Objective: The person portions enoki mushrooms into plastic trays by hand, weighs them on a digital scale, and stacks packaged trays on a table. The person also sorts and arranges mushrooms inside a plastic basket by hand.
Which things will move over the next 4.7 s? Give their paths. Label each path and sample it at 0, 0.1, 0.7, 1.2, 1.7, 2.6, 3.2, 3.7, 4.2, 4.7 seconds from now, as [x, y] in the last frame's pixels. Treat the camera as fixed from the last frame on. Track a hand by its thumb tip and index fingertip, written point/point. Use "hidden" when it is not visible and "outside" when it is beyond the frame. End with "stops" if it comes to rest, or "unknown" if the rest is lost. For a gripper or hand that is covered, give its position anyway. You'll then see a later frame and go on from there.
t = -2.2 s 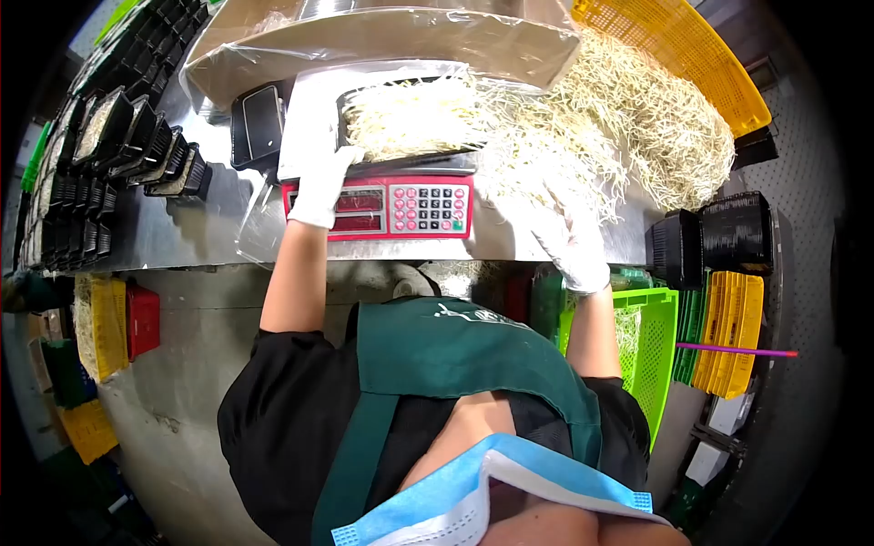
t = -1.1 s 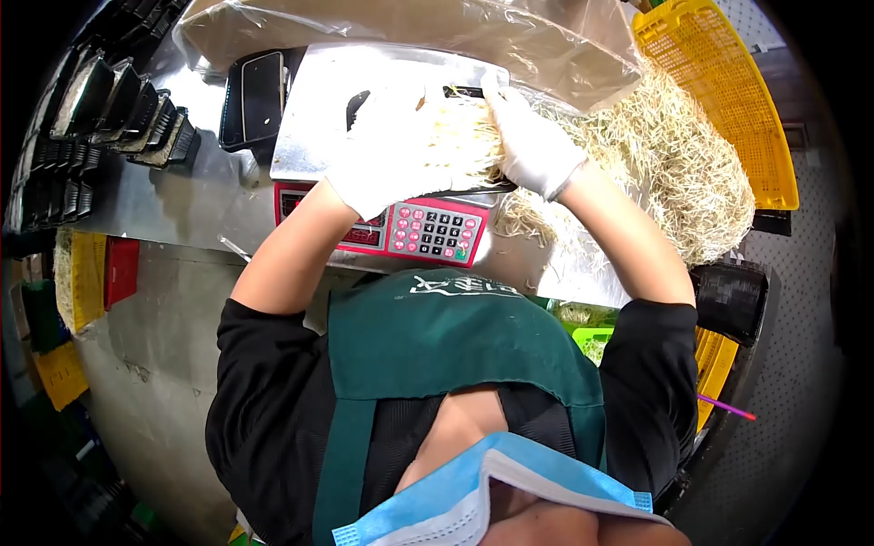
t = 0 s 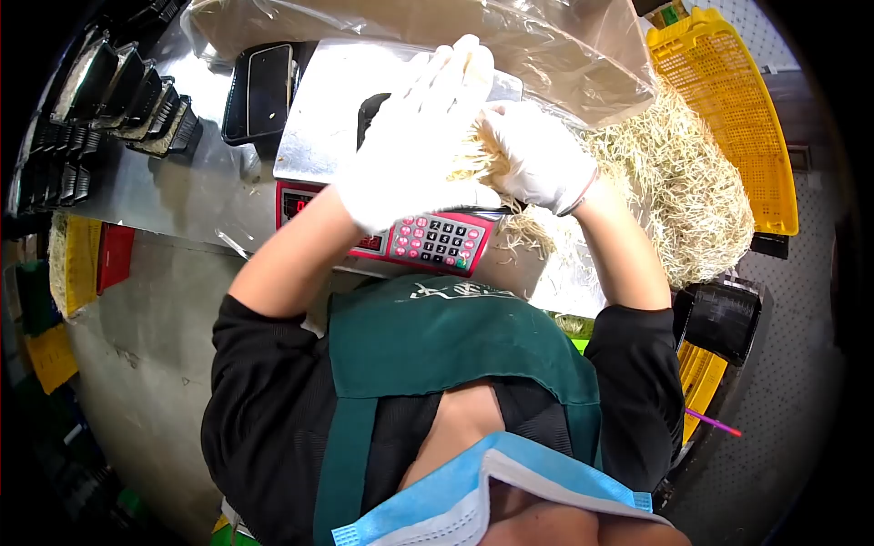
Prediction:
black plastic tray of mushrooms: [444, 150] [446, 151] [452, 153] [465, 154] [446, 152] [449, 160] [414, 152] [491, 160] [466, 158] [456, 160]
left hand: [490, 166]/[487, 89] [466, 170]/[468, 120] [472, 170]/[480, 122] [461, 183]/[477, 111] [399, 128]/[362, 72] [457, 202]/[474, 132] [430, 192]/[431, 114] [481, 186]/[473, 114] [460, 178]/[453, 139] [454, 149]/[458, 84]
right hand: [497, 163]/[468, 101] [514, 170]/[497, 96] [502, 194]/[493, 106] [627, 153]/[619, 132] [493, 142]/[478, 107] [441, 194]/[456, 134] [499, 102]/[496, 87] [541, 238]/[562, 195] [587, 225]/[587, 207] [494, 157]/[475, 112]

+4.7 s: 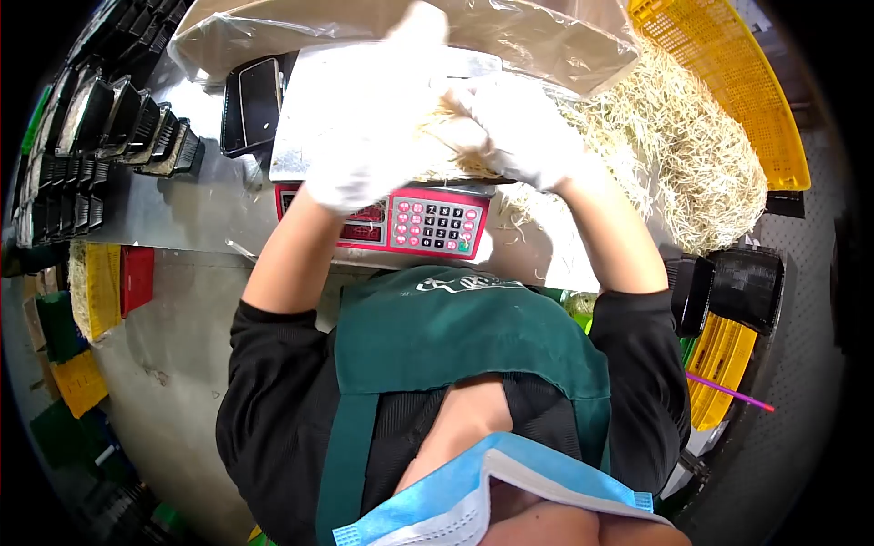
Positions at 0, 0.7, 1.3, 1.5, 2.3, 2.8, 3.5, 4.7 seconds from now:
left hand: [422, 124]/[414, 62] [396, 153]/[410, 105] [416, 156]/[410, 77] [400, 151]/[399, 90] [457, 164]/[447, 86] [461, 167]/[444, 73] [412, 109]/[414, 54] [351, 122]/[368, 110]
right hand: [471, 130]/[444, 89] [563, 174]/[557, 144] [488, 144]/[502, 59] [511, 161]/[524, 73] [463, 118]/[464, 74] [470, 68]/[477, 28] outside [538, 109]/[540, 73]

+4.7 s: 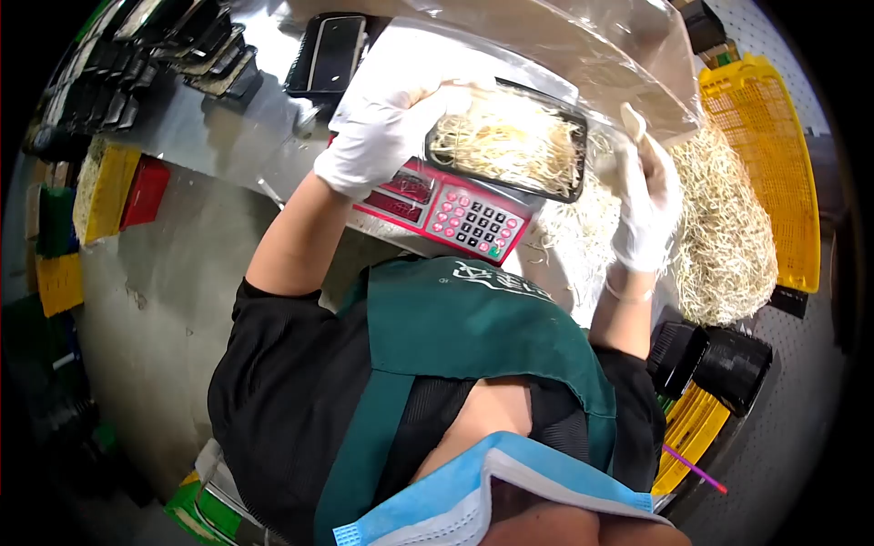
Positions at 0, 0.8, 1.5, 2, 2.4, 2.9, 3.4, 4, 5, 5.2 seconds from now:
black plastic tray of mushrooms: [507, 138] [506, 142] [500, 130] [459, 138] [251, 129] [201, 129] [213, 142] [213, 142] hidden hidden
clear plastic lid: [526, 134] [506, 142] [500, 130] [459, 138] [251, 129] [201, 129] [213, 142] [213, 142] hidden hidden
stack of empty black trays: [675, 358] [675, 358] [675, 358] [675, 358] [675, 358] [675, 358] [675, 358] [675, 358] [673, 368] [674, 390]
left hand: [451, 97]/[467, 92] [436, 86]/[441, 90] [423, 170]/[433, 199] [430, 134]/[446, 133] [224, 155]/[234, 145] [198, 148]/[199, 145] [346, 62]/[336, 32] [574, 132]/[570, 128] [693, 371]/[701, 368] [660, 425]/[667, 427]
right hand: [617, 146]/[626, 116] [589, 139]/[584, 142] [603, 117]/[618, 92] [509, 80]/[526, 49] [630, 221]/[632, 203] [583, 250]/[594, 222] [546, 356]/[554, 342] [564, 464]/[569, 458] [564, 464]/[566, 461] [527, 483]/[521, 483]

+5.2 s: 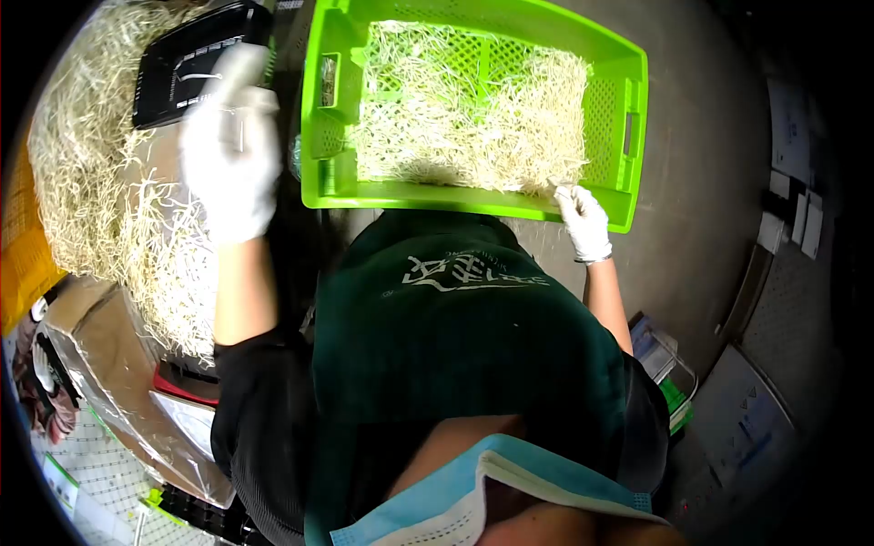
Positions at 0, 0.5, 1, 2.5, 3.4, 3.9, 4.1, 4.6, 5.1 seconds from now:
green plastic basket: [474, 109] [481, 121] [474, 124] [497, 135] [487, 116] [464, 118] [457, 118] stops
left hand: [258, 85]/[256, 51] [330, 144]/[293, 128] [321, 138]/[306, 139] [329, 79]/[330, 98] [312, 73]/[312, 91] [306, 74]/[300, 91] [309, 77]/[307, 92] stops
right hand: [557, 193]/[560, 197] [546, 134]/[553, 114] [562, 124]/[577, 100] [681, 132]/[681, 147] [665, 130]/[660, 147] [531, 95]/[540, 72] [440, 120]/[434, 89] [457, 95]/[480, 73] [512, 136]/[527, 112]

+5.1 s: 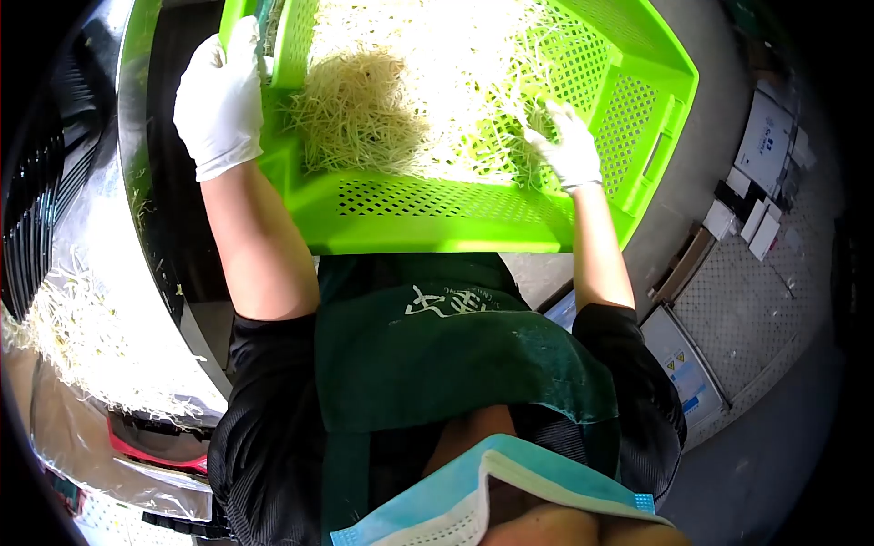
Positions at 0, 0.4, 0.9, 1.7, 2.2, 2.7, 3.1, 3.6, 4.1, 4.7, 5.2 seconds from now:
green plastic basket: [453, 93] [463, 98] [460, 97] [462, 98] [449, 104] [447, 107] [451, 107] [455, 100] [433, 103] [437, 108] [451, 100]
right hand: [528, 133]/[551, 103] [507, 174]/[495, 136] [545, 153]/[553, 133] [539, 409]/[497, 416] [498, 141]/[497, 124] [512, 158]/[520, 158] [659, 56]/[671, 40] [490, 132]/[499, 110] [513, 134]/[512, 100] [474, 171]/[459, 140] [496, 81]/[515, 49]

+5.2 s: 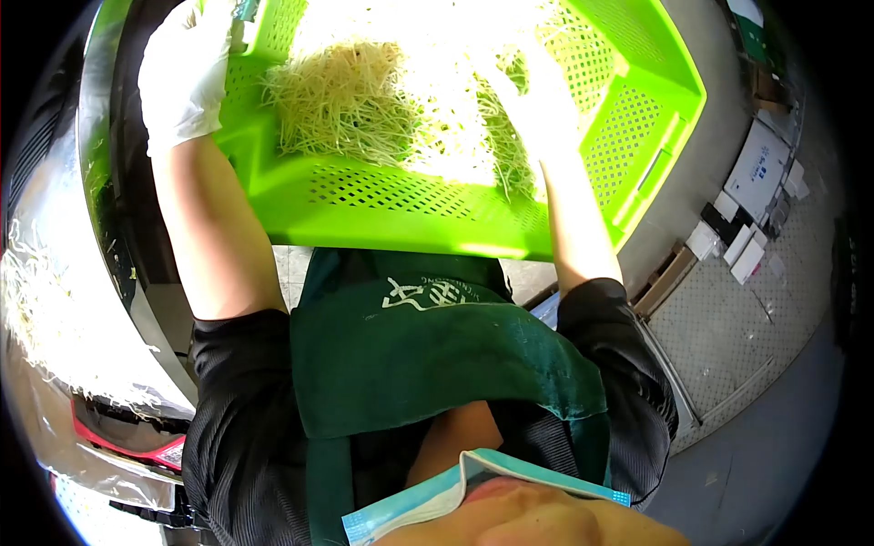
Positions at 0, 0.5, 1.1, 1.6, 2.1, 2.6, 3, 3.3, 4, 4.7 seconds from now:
green plastic basket: [444, 85] [440, 75] [479, 98] [480, 92] [474, 83] [477, 91] [476, 97] [471, 89] [448, 87] [464, 96]
left hand: outside [216, 15]/[218, 27] outside outside outside outside outside outside outside outside
right hand: [496, 72]/[520, 41] [539, 57]/[542, 48] [556, 73]/[581, 50] [528, 37]/[553, 12] [518, 23]/[530, 10] [598, 87]/[616, 80] [413, 90]/[402, 48] [485, 93]/[521, 55] [559, 112]/[553, 97] [506, 177]/[516, 148]

